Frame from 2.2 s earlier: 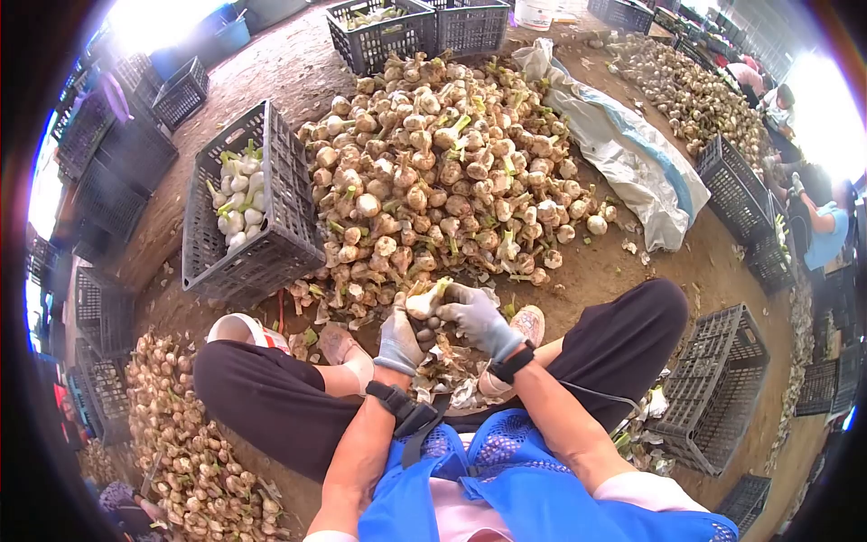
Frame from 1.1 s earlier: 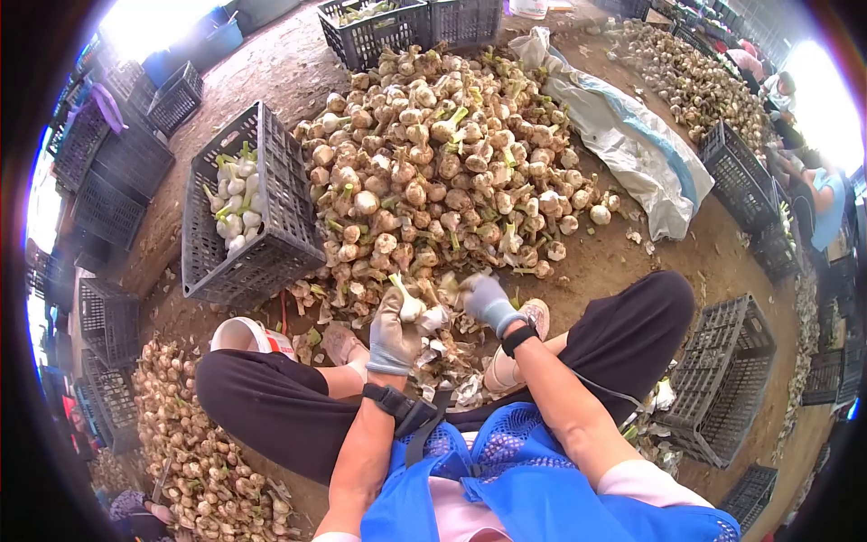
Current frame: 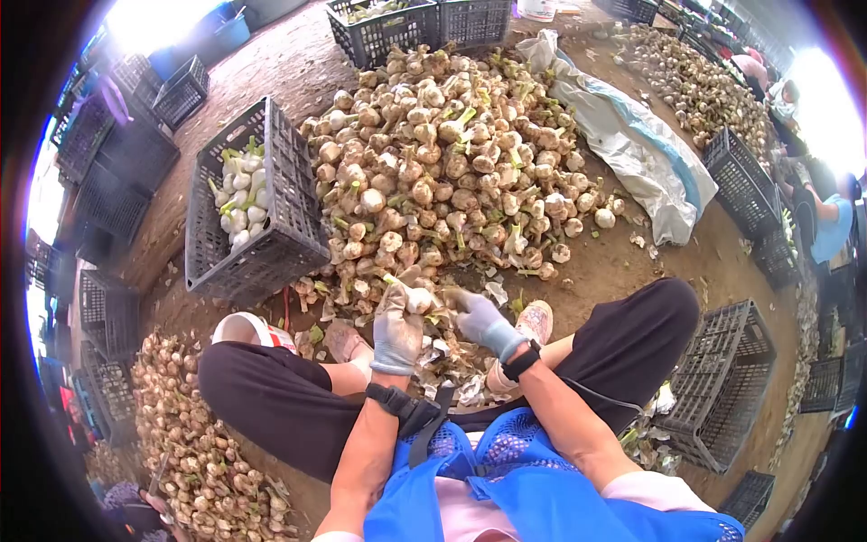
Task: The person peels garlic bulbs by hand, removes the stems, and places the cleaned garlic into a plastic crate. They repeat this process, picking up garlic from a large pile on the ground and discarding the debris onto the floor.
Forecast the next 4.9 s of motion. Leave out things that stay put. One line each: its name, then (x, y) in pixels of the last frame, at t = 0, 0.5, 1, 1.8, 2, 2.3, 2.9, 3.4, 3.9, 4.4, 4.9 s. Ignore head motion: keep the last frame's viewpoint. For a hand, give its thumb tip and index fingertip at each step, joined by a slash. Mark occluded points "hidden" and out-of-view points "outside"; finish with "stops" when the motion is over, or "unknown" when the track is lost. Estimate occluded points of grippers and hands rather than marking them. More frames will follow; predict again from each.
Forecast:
left hand: (398, 286)/(413, 278) (409, 288)/(418, 286) (422, 288)/(421, 284) (425, 290)/(431, 287) (403, 286)/(415, 279) (405, 285)/(415, 281) (409, 287)/(421, 278) (419, 287)/(418, 282) (398, 284)/(411, 280) (398, 293)/(403, 287) (403, 284)/(413, 280)
right hand: (452, 312)/(445, 290) (438, 300)/(433, 291) (444, 297)/(442, 283) (448, 308)/(442, 288) (455, 310)/(449, 293) (444, 296)/(439, 287) (441, 292)/(439, 286) (434, 303)/(438, 283) (434, 293)/(434, 285) (432, 304)/(430, 285) (442, 291)/(435, 283)

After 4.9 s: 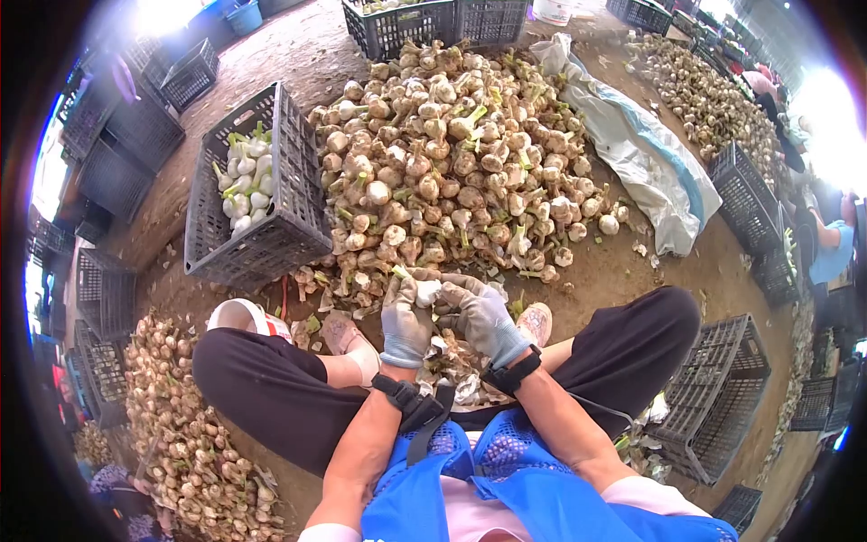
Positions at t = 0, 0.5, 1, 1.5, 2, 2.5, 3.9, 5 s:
garlic bulb with short stem: (425, 291) (422, 293) (435, 300) (454, 304) (435, 304) hidden hidden hidden
garlic bulb with thick stem: hidden hidden hidden hidden hidden hidden (441, 312) (398, 318)
heap of garlic peels: (455, 370) (455, 370) (455, 370) (455, 370) (455, 370) (455, 370) (455, 370) (434, 348)
left hand: (407, 278)/(417, 275) (402, 279)/(424, 278) (429, 284)/(440, 287) (451, 294)/(455, 288) (430, 300)/(430, 294) (387, 293)/(397, 303) (429, 315)/(429, 292) (372, 295)/(405, 304)
right hand: (446, 288)/(439, 280) (443, 289)/(433, 284) (450, 308)/(445, 290) (467, 266)/(452, 270) (434, 313)/(434, 286) (427, 90)/(420, 86) (469, 301)/(471, 285) (403, 360)/(398, 349)

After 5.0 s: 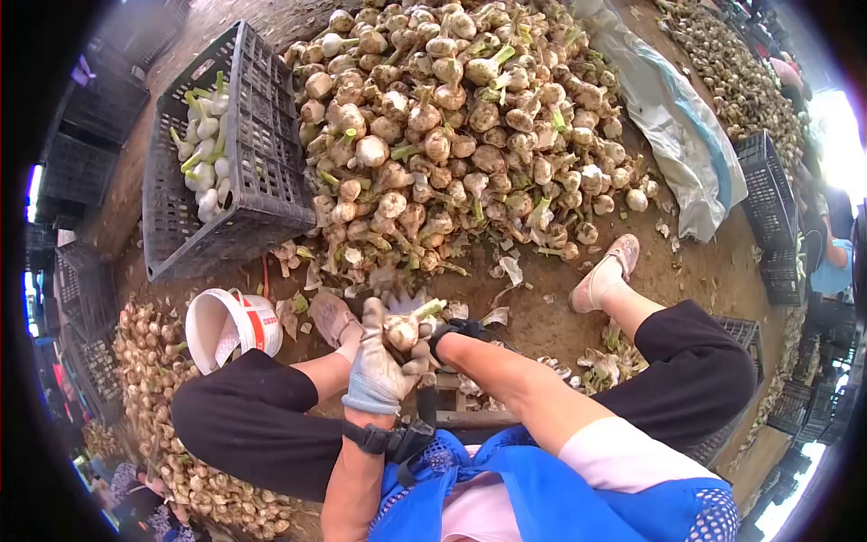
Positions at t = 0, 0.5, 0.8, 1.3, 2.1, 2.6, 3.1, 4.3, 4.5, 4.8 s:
garlic bulb with thick stem: (404, 331) (445, 338) (462, 357) (476, 361) (453, 320) (472, 336) (464, 333) (466, 318) (465, 341) (472, 313)
heap of garlic peels: (440, 339) (571, 382) (627, 374) stops
left hand: (369, 302)/(412, 311) (448, 337)/(448, 310) (469, 366)/(469, 338) (477, 377)/(478, 338) (425, 313)/(452, 313) (450, 319)/(469, 322) (440, 312)/(456, 325) (457, 308)/(465, 296) (467, 346)/(463, 316) (437, 298)/(455, 289)
right hand: (405, 349)/(397, 333) (567, 361)/(564, 348) (488, 347)/(479, 339) (510, 354)/(495, 344) (495, 329)/(482, 316) (495, 324)/(487, 316) (491, 326)/(483, 321) (481, 336)/(472, 314) (486, 346)/(475, 337) (495, 341)/(484, 329)

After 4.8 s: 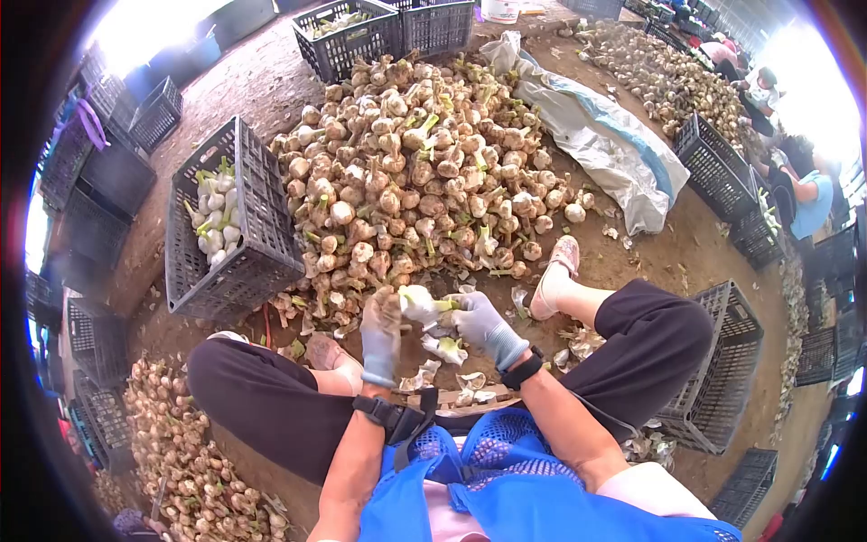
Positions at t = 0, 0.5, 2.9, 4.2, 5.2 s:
garlic bulb with thick stem: (416, 304) (393, 312) hidden hidden hidden
left hand: (387, 293)/(404, 291) (382, 294)/(391, 291) (360, 318)/(378, 328) (400, 305)/(416, 298) (392, 297)/(405, 292)
right hand: (437, 322)/(428, 315) (452, 335)/(456, 312) (395, 262)/(396, 260) (434, 296)/(429, 296) (435, 309)/(427, 302)

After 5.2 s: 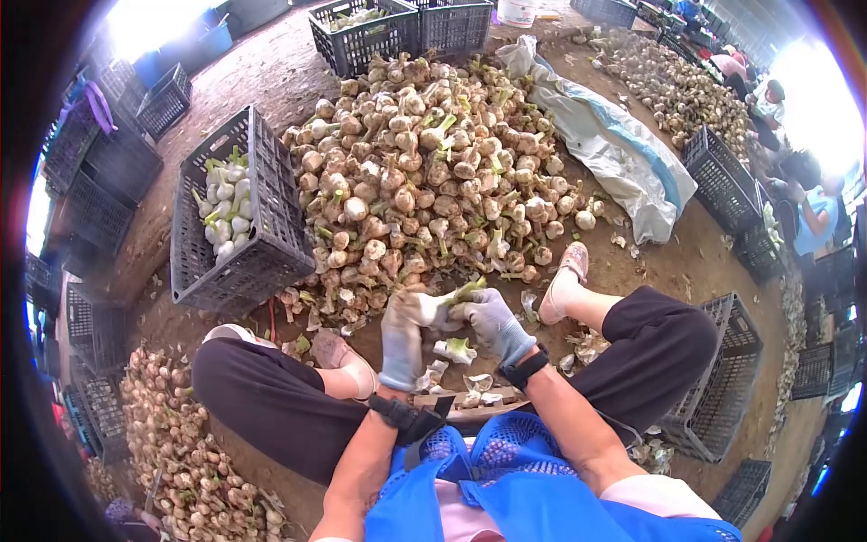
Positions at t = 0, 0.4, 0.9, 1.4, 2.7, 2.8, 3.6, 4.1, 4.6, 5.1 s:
left hand: (411, 297)/(423, 292) (431, 311)/(436, 304) (408, 303)/(414, 301) (411, 298)/(411, 292) (399, 300)/(406, 292) (395, 298)/(406, 289) (400, 302)/(403, 300) (409, 301)/(410, 303) (393, 297)/(411, 294) (398, 305)/(416, 304)
right hand: (452, 311)/(444, 303) (449, 316)/(440, 310) (459, 299)/(454, 289) (436, 316)/(433, 289) (449, 315)/(447, 302) (461, 324)/(462, 308) (436, 318)/(429, 305) (438, 315)/(431, 297) (445, 304)/(445, 286) (431, 316)/(426, 303)

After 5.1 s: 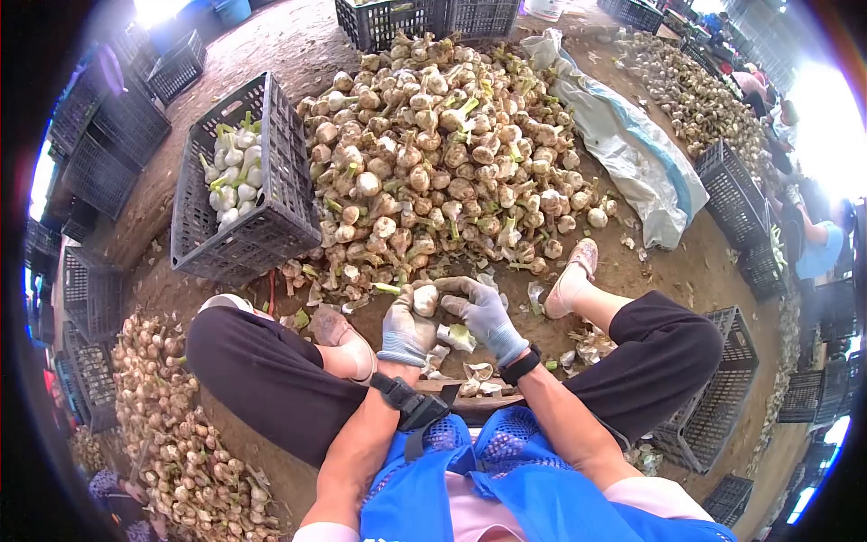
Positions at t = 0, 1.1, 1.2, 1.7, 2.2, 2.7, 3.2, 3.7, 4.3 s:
garlic bulb with long green stem: (424, 299) (437, 297) (445, 309) (411, 296) (414, 299) (431, 291) stops
left hand: (407, 285)/(425, 286) (435, 281)/(442, 286) (429, 278)/(441, 294) (383, 268)/(403, 278) (386, 266)/(409, 279) (429, 279)/(434, 273) (425, 271)/(434, 267) (420, 272)/(429, 266) (442, 275)/(445, 271)
right hand: (442, 299)/(438, 286) (461, 264)/(437, 265) (463, 265)/(441, 268) (446, 290)/(443, 275) (449, 292)/(440, 283) (453, 290)/(448, 277) (451, 281)/(448, 280) (449, 284)/(446, 279) (452, 295)/(450, 275)

